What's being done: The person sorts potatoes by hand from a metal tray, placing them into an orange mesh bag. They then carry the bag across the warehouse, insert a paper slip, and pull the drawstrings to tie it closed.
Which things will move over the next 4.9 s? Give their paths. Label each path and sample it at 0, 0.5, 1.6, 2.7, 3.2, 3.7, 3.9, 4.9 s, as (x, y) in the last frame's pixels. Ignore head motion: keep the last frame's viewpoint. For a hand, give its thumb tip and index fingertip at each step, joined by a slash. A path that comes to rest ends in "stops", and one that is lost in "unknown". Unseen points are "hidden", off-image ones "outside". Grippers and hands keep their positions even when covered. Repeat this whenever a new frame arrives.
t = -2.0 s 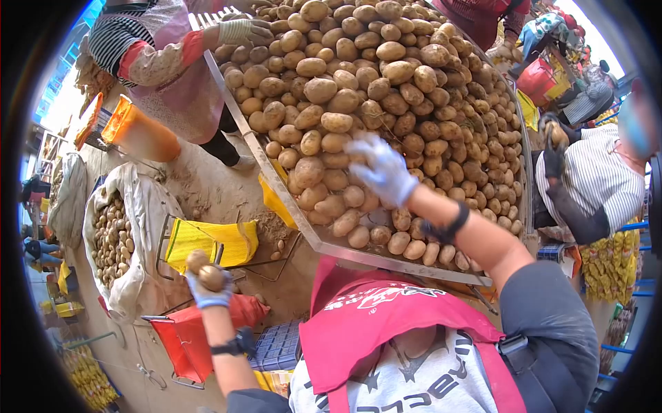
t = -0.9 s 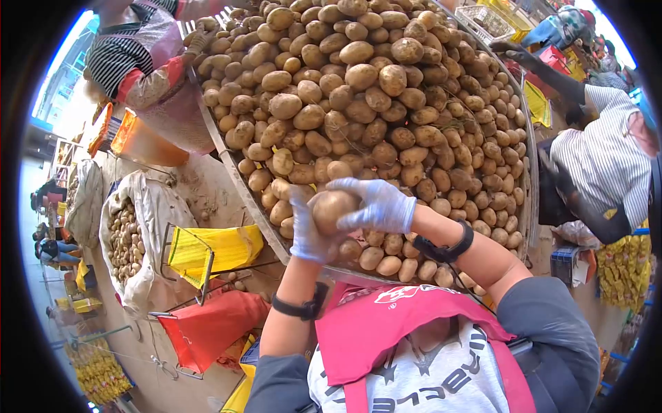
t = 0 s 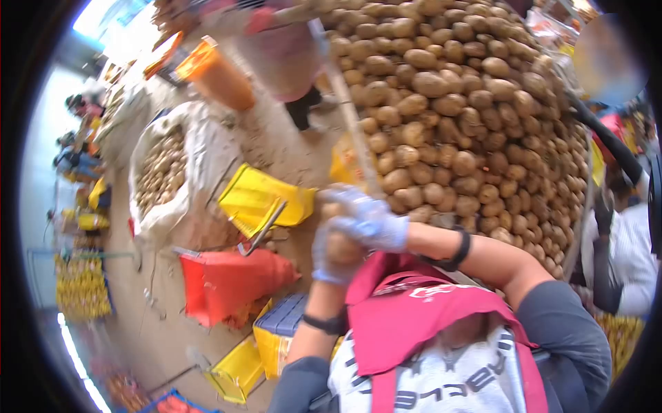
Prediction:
oval brown potato: hidden hidden (498, 161) (372, 229) hidden hidden hidden hidden
oval tan potato: hidden hidden (517, 100) (348, 190) hidden hidden hidden hidden
oblong tan potato: hidden hidden hidden hidden hidden (500, 227) (503, 221) (465, 237)
left hand: (322, 225)/(339, 213) (405, 180)/(411, 169) (490, 143)/(506, 151) (342, 194)/(350, 188) (399, 162)/(399, 156) (499, 206)/(504, 208) (504, 203)/(506, 202) (463, 207)/(458, 191)
right hand: (333, 222)/(326, 191) (390, 175)/(396, 156) (515, 109)/(515, 94) (406, 229)/(398, 221) (525, 179)/(529, 159) (518, 221)/(522, 191) (529, 187)/(535, 171) (523, 213)/(509, 199)

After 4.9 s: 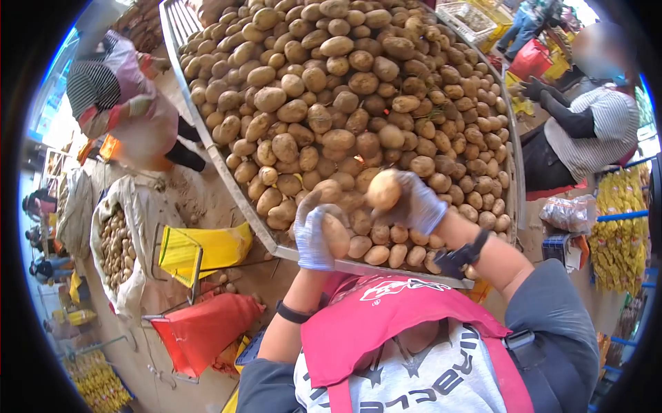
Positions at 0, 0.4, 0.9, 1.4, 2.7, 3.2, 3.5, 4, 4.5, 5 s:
oblong tan potato: (334, 235) (315, 244) hidden hidden hidden hidden hidden hidden hidden hidden
round pale potato: (384, 190) (334, 214) (268, 203) (224, 237) hidden hidden hidden hidden hidden hidden
oval tan potato: hidden hidden hidden hidden (349, 209) (267, 247) hidden hidden hidden hidden
oval brown potato: hidden hidden hidden hidden (374, 169) (254, 222) (175, 249) hidden hidden hidden
mottled round potato: hidden hidden hidden hidden hidden hidden (426, 138) (426, 161) (449, 198) (321, 209)
mottled oval potato: hidden hidden hidden hidden hidden hidden hidden hidden (406, 225) (334, 243)
left hand: (316, 207)/(312, 192) (291, 213)/(286, 202) (257, 231)/(273, 217) (221, 244)/(248, 222) (344, 187)/(355, 180) (235, 221)/(258, 216) (162, 244)/(174, 240) (346, 197)/(352, 191) (406, 200)/(421, 205) (314, 207)/(334, 211)
right hand: (386, 189)/(371, 179) (341, 193)/(324, 195) (265, 193)/(264, 190) (223, 252)/(220, 222) (372, 164)/(367, 160) (384, 157)/(377, 137) (426, 142)/(431, 132) (427, 172)/(424, 150) (449, 185)/(433, 170) (412, 195)/(412, 181)

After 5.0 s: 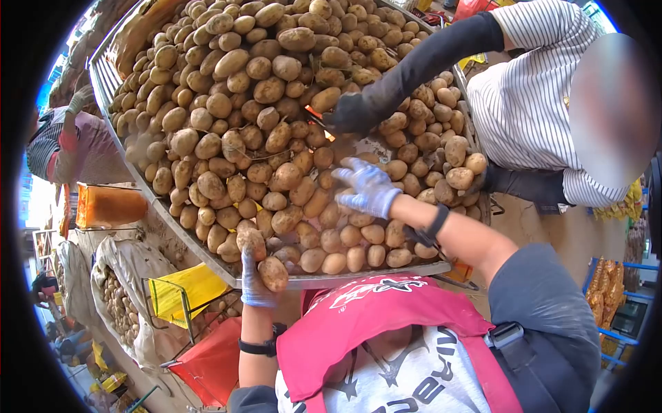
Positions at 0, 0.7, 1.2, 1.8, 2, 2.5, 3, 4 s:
mottled round potato: (251, 244) (234, 270) (234, 273) (192, 301) (184, 305) (155, 306) hidden hidden
mottled oval potato: (273, 274) (253, 299) (257, 309) (218, 324) (210, 328) (164, 311) hidden hidden
smooth tan potato: hidden (371, 195) (288, 250) (211, 291) (204, 295) (163, 298) hidden hidden
small brown potato: hidden hidden hidden hidden hidden hidden (267, 266) (235, 376)
left hand: (242, 246)/(267, 240) (221, 268)/(245, 261) (212, 277)/(255, 258) (180, 308)/(204, 286) (172, 315)/(194, 287) (145, 304)/(154, 296) (276, 274)/(266, 256) (217, 375)/(224, 372)
right hand: (343, 201)/(340, 185) (380, 207)/(379, 183) (297, 254)/(288, 230) (207, 308)/(198, 280) (208, 312)/(195, 278) (286, 260)/(277, 232) (378, 195)/(379, 179) (371, 227)/(361, 203)

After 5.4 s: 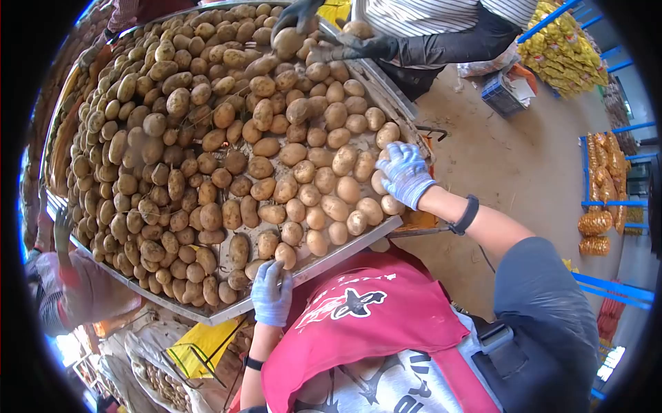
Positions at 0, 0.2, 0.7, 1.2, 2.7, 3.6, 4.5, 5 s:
smooth pale potato: (349, 190) (346, 191) (325, 187) (319, 208) hidden hidden hidden hidden
mottled oval potato: hidden hidden hidden hidden hidden (315, 198) (237, 326) (255, 305)
oval tan potato: hidden hidden hidden hidden hidden hidden (224, 300) (248, 278)
left hand: (289, 273)/(284, 262) (317, 240)/(317, 228) (318, 223)/(314, 218) (298, 210)/(315, 202) (276, 251)/(276, 240) (309, 194)/(320, 185) (208, 307)/(225, 287) (226, 283)/(248, 272)
right hand: (380, 180)/(377, 169) (353, 203)/(344, 185) (329, 203)/(337, 183) (325, 222)/(312, 190) (346, 171)/(340, 147) (381, 144)/(385, 124) (301, 279)/(284, 252) (376, 215)/(376, 191)

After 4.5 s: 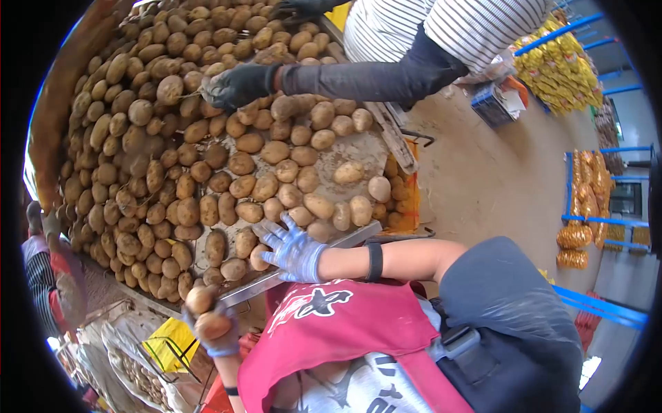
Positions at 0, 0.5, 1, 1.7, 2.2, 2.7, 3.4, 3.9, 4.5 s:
mottled oval potato: (213, 326) (231, 306) (278, 288) (191, 390) hidden hidden hidden hidden hidden
oval tan potato: (200, 299) (224, 278) (282, 252) (172, 382) hidden hidden hidden hidden hidden
smooth tan potato: (360, 210) (359, 209) (318, 227) (166, 370) hidden hidden hidden hidden hidden
left hand: (184, 306)/(201, 287) (202, 283)/(224, 272) (252, 254)/(290, 241) (169, 391)/(166, 365) (156, 323)/(148, 315) (217, 269)/(181, 267) (187, 226)/(170, 212) (186, 221)/(175, 213) (172, 180)/(153, 178)
right hand: (278, 283)/(261, 254) (356, 220)/(358, 196) (327, 211)/(314, 210) (206, 318)/(199, 310) (254, 272)/(233, 262) (193, 239)/(182, 227) (288, 201)/(286, 181) (161, 138)/(157, 116) (158, 136)/(157, 118)

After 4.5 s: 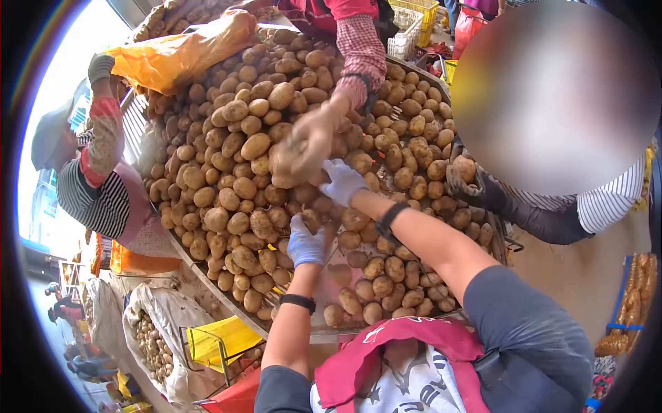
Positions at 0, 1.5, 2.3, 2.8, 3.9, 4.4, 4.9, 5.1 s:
oval tan potato: hidden (335, 255) (351, 250) hidden hidden hidden hidden hidden
small tan potato: hidden hidden hidden hidden (371, 282) (317, 304) (312, 317) (340, 321)
left hand: (322, 227)/(301, 217) (318, 266)/(327, 282) (355, 257)/(371, 253) (412, 270)/(421, 269) (252, 367)/(237, 362) (308, 288)/(310, 281) (303, 297)/(307, 292) (328, 301)/(333, 294)
right hand: (323, 185)/(324, 168) (331, 259)/(330, 243) (356, 266)/(354, 233) (381, 268)/(379, 258) (367, 281)/(358, 277) (314, 222)/(317, 205) (313, 241)/(315, 225) (311, 243)/(318, 225)

